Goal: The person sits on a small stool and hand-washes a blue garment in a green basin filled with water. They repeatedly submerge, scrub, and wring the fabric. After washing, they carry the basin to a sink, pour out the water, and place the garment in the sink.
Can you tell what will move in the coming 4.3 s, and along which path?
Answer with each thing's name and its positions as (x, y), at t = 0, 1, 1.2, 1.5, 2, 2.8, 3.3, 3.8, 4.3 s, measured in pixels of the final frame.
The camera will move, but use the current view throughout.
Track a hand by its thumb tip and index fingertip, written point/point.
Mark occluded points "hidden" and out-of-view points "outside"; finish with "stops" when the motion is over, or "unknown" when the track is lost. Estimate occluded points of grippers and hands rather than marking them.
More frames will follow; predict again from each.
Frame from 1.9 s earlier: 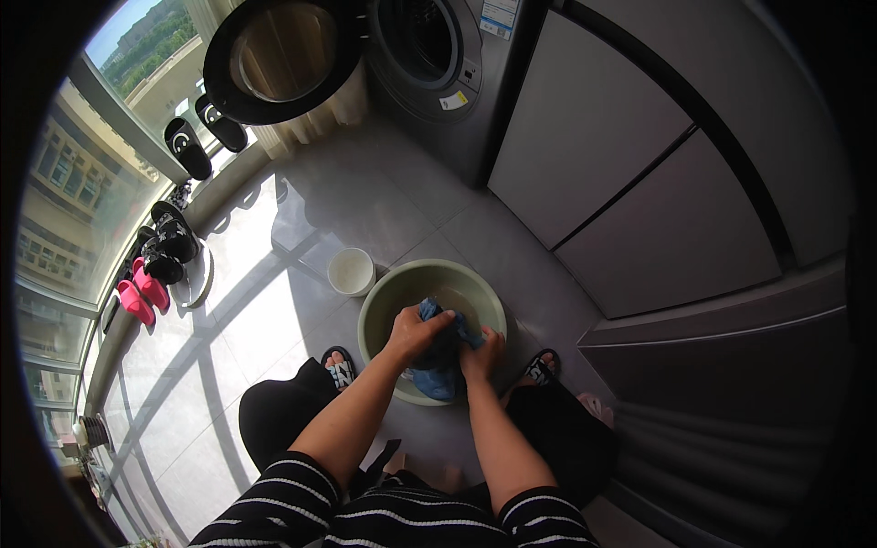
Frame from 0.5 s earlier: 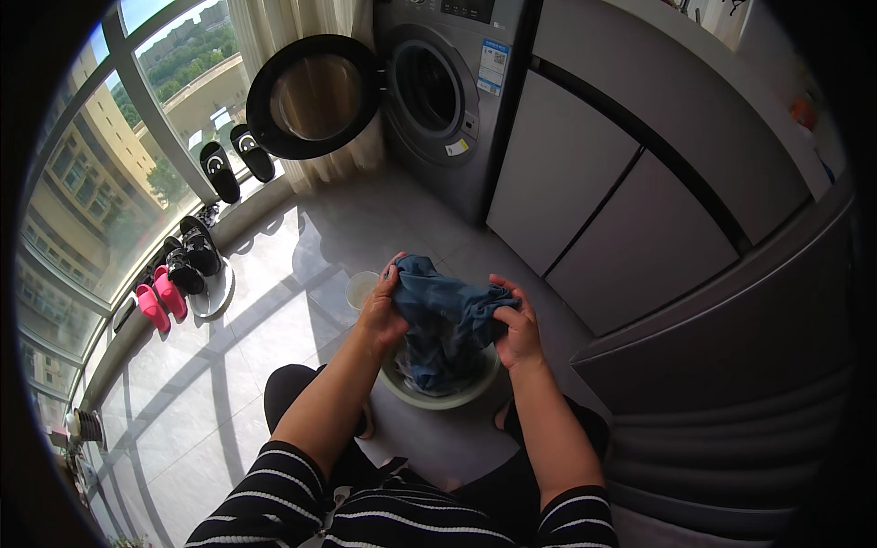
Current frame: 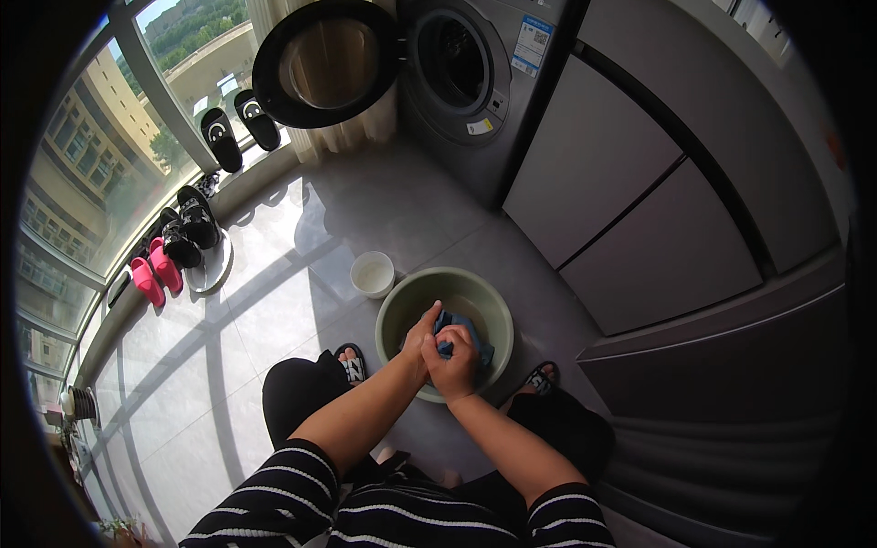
blue garment: (462, 337) (459, 334) (453, 337) (466, 338) (452, 331) (464, 337) (447, 329) (469, 336) (442, 320)
left hand: (442, 311)/(448, 322) (451, 320)/(458, 331) (458, 327)/(462, 332) (450, 328)/(459, 334) (460, 340)/(470, 339) (449, 326)/(459, 318) (433, 286)/(436, 291) (460, 325)/(458, 314) (407, 273)/(427, 279)
right hand: (434, 334)/(443, 339) (443, 336)/(451, 347) (459, 332)/(464, 346) (447, 336)/(447, 348) (455, 332)/(458, 331) (511, 289)/(496, 305) (454, 349)/(455, 327) (509, 299)/(492, 303) (466, 340)/(470, 317)

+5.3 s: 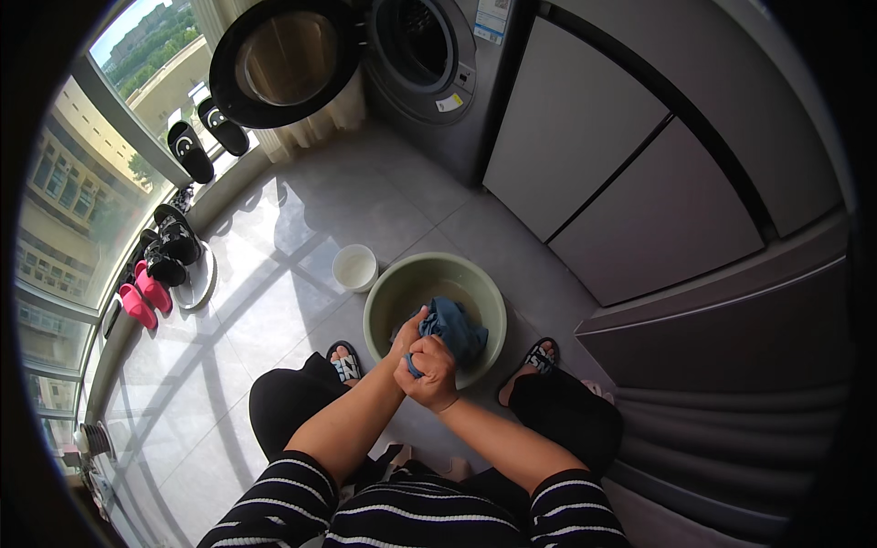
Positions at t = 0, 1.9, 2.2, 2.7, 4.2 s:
blue garment: (448, 330) (444, 321) (420, 298) (435, 319) (408, 304)
left hand: (431, 318)/(441, 326) (450, 326)/(454, 299) (401, 267)/(427, 273) (389, 288)/(421, 294) (386, 259)/(395, 267)
right hand: (411, 343)/(421, 343) (460, 272)/(465, 295) (420, 350)/(420, 313) (397, 342)/(413, 342) (434, 331)/(426, 304)

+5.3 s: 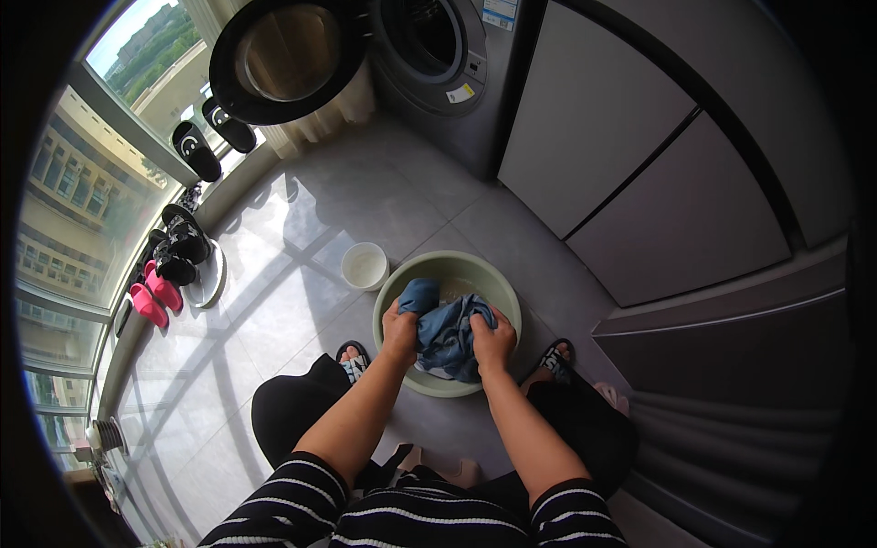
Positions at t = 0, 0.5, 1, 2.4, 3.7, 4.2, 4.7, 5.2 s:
blue garment: (444, 329) (451, 333) (444, 334) (446, 333) (442, 331) (452, 341) (457, 343) (464, 341)
left hand: (419, 311)/(420, 295) (425, 311)/(446, 315) (441, 336)/(449, 334) (434, 320)/(442, 324) (407, 284)/(423, 285) (424, 315)/(439, 326) (433, 308)/(449, 324) (436, 309)/(455, 319)
right hand: (473, 316)/(478, 312) (431, 328)/(445, 316) (436, 327)/(449, 317) (433, 339)/(441, 340) (460, 307)/(476, 315) (423, 334)/(433, 341) (428, 325)/(434, 337) (428, 326)/(436, 337)

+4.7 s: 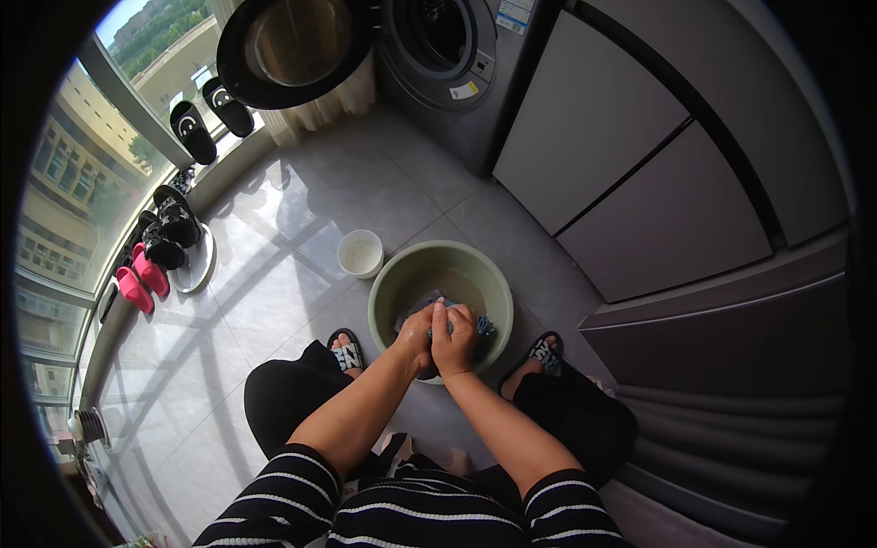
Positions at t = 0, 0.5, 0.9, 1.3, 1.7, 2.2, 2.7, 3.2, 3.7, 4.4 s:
blue garment: (458, 327) (464, 325) (459, 313) (479, 329) (444, 322) (444, 328) (459, 322) (449, 319) (461, 287) (468, 303)
left hand: (434, 293)/(448, 309) (437, 293)/(454, 304) (430, 258)/(441, 278) (445, 341)/(438, 329) (411, 281)/(434, 292) (446, 305)/(456, 313) (440, 314)/(448, 320) (430, 270)/(440, 285) (384, 234)/(411, 239) (429, 281)/(459, 315)
right hand: (431, 307)/(436, 320) (432, 308)/(438, 320) (484, 269)/(486, 283) (533, 291)/(528, 284) (403, 330)/(425, 341) (455, 299)/(462, 315) (428, 323)/(436, 329) (452, 344)/(467, 277) (526, 289)/(529, 288) (499, 277)/(482, 272)

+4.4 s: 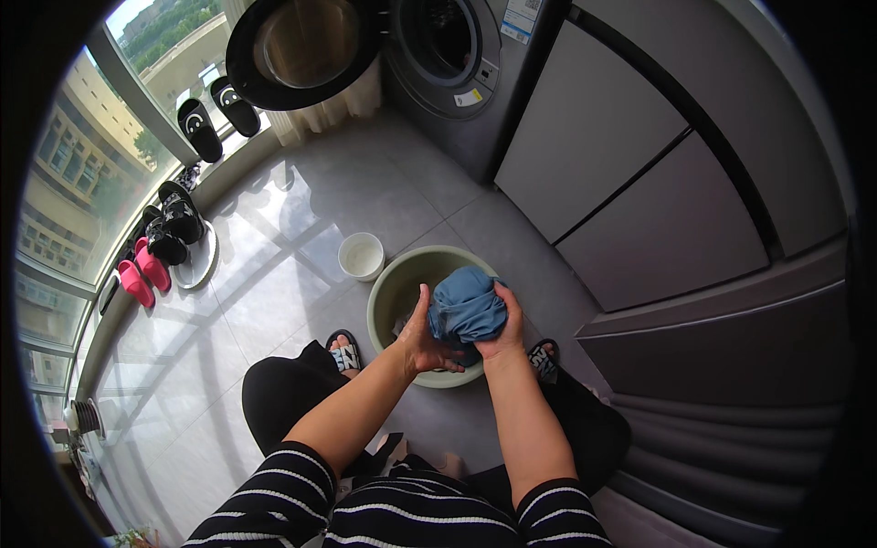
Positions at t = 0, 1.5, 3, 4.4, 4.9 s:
blue garment: (466, 307) (451, 331) (441, 316) (453, 318) (463, 318)
left hand: (428, 284)/(457, 319) (437, 291)/(445, 297) (423, 301)/(429, 314) (410, 281)/(416, 281) (424, 305)/(434, 301)
right hand: (497, 282)/(480, 277) (483, 294)/(449, 299) (412, 338)/(420, 346) (483, 326)/(480, 313) (511, 322)/(497, 312)

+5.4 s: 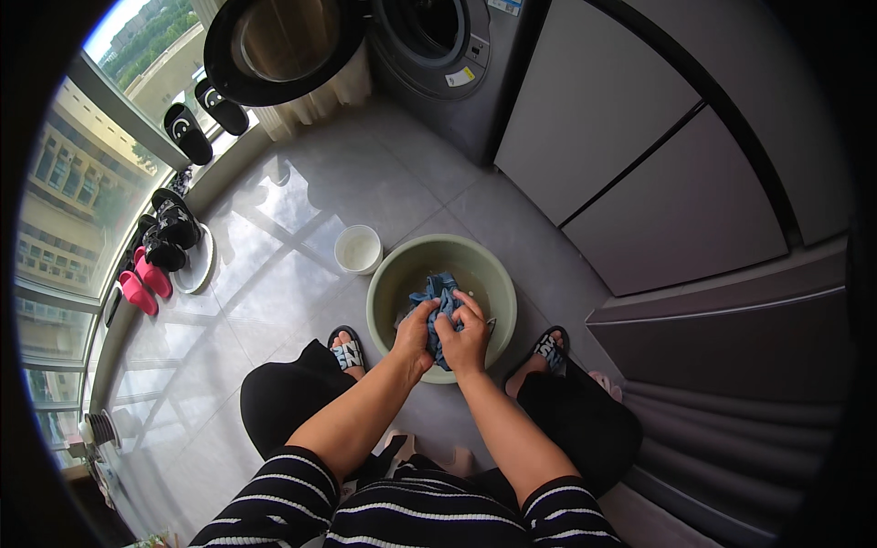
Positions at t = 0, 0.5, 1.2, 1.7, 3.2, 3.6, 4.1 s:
blue garment: (441, 310) (436, 310) (437, 312) (445, 328) (439, 289) (420, 303) (430, 292)
left hand: (435, 299)/(442, 305) (431, 310)/(439, 315) (431, 310)/(437, 317) (437, 302)/(450, 305) (416, 281)/(395, 261) (440, 291)/(427, 279) (418, 271)/(420, 276)
right hand: (443, 314)/(454, 323) (434, 318)/(441, 326) (442, 310)/(448, 320) (466, 286)/(465, 302) (471, 292)/(483, 282) (450, 308)/(449, 289) (445, 304)/(456, 304)

